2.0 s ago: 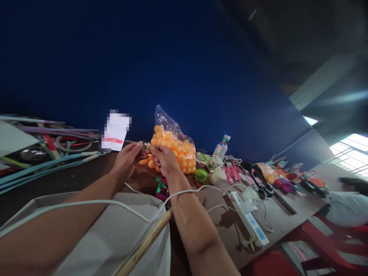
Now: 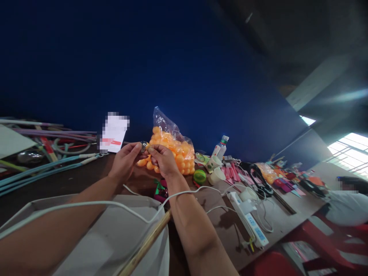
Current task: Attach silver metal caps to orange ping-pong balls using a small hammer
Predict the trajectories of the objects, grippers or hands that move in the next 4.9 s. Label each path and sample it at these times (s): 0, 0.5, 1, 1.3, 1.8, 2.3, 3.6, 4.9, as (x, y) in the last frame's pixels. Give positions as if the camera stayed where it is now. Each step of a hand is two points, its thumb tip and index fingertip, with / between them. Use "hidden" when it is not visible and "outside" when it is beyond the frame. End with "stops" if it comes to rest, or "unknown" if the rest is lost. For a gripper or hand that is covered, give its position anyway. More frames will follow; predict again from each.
small wooden-handled hammer: (144, 248) (144, 248) (144, 248) (144, 248) (144, 248) (144, 248) (144, 248) (167, 167)
right hand: (148, 148)/(149, 150) (148, 147)/(149, 150) (147, 148)/(150, 149) (146, 148)/(150, 148) (146, 148)/(150, 148) (145, 146)/(149, 149) (111, 234)/(115, 220) (167, 171)/(165, 169)

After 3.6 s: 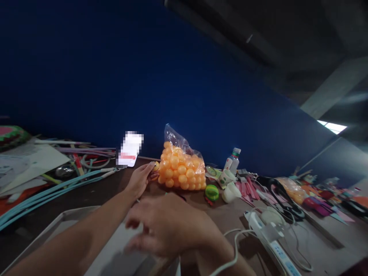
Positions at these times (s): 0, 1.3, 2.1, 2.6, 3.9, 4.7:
small wooden-handled hammer: (161, 266) (178, 181) (176, 183) (176, 183) (152, 240) (172, 261)
right hand: (127, 250)/(130, 235) (178, 186)/(176, 184) (176, 186)/(174, 183) (175, 186)/(174, 182) (153, 246)/(152, 237) (180, 202)/(177, 205)

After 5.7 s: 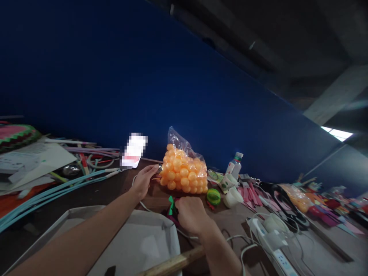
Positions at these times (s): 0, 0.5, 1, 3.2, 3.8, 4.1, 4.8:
right hand: (181, 210)/(178, 212) (179, 209)/(177, 211) (181, 202)/(176, 203) (159, 173)/(156, 171) (167, 165)/(168, 165) stops

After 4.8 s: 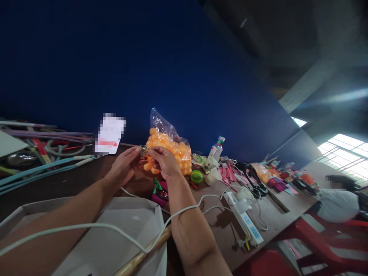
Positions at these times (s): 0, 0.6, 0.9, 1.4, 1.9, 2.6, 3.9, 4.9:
right hand: (147, 150)/(149, 151) (146, 151)/(149, 152) (146, 151)/(149, 152) (145, 151)/(150, 152) (146, 151)/(150, 150) (144, 153)/(148, 150) (142, 151)/(145, 153) (126, 170)/(124, 161)

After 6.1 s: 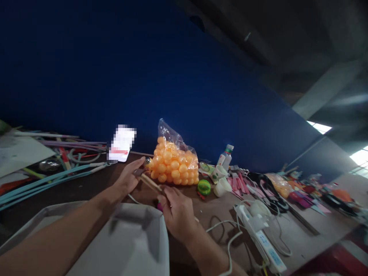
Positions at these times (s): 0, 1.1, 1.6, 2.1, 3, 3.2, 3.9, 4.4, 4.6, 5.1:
small wooden-handled hammer: (162, 192) (173, 180) (172, 181) (171, 181) (171, 183) (170, 181) (168, 187) (133, 242) (134, 248) (134, 256)
shiny silver metal ball: (147, 163) (150, 161) (147, 160) (149, 162) (150, 162) (150, 163) (149, 163) (149, 163) (151, 164) (153, 170)
right hand: (161, 198)/(157, 189) (173, 185)/(171, 181) (172, 186)/(171, 181) (172, 186)/(171, 182) (172, 186)/(169, 186) (171, 186)/(169, 185) (166, 192)/(164, 184) (132, 250)/(132, 240) (133, 259)/(135, 246) (127, 262)/(133, 250)

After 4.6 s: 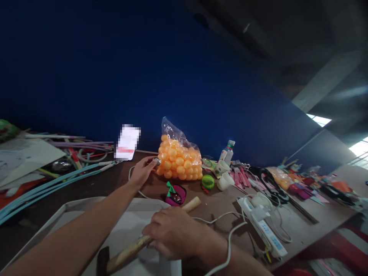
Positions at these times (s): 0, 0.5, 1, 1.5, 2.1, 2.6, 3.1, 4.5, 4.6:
small wooden-handled hammer: (148, 238) (145, 244) (146, 246) (147, 244) (147, 247) (148, 248) (152, 252) stops
shiny silver metal ball: (157, 162) (160, 167) (143, 181) (131, 199) (130, 204) (131, 210) hidden (126, 218) (126, 218)
left hand: (157, 159)/(157, 158) (163, 167)/(162, 162) (146, 180)/(142, 173) (137, 200)/(133, 195) (134, 206)/(135, 197) (135, 215)/(137, 205) unknown
right hand: (147, 248)/(148, 236) (142, 251)/(146, 240) (145, 254)/(146, 242) (142, 257)/(146, 241) (141, 261)/(147, 243) (141, 262)/(144, 246) (143, 255)/(145, 249) (143, 263)/(141, 245) (143, 264)/(142, 246)

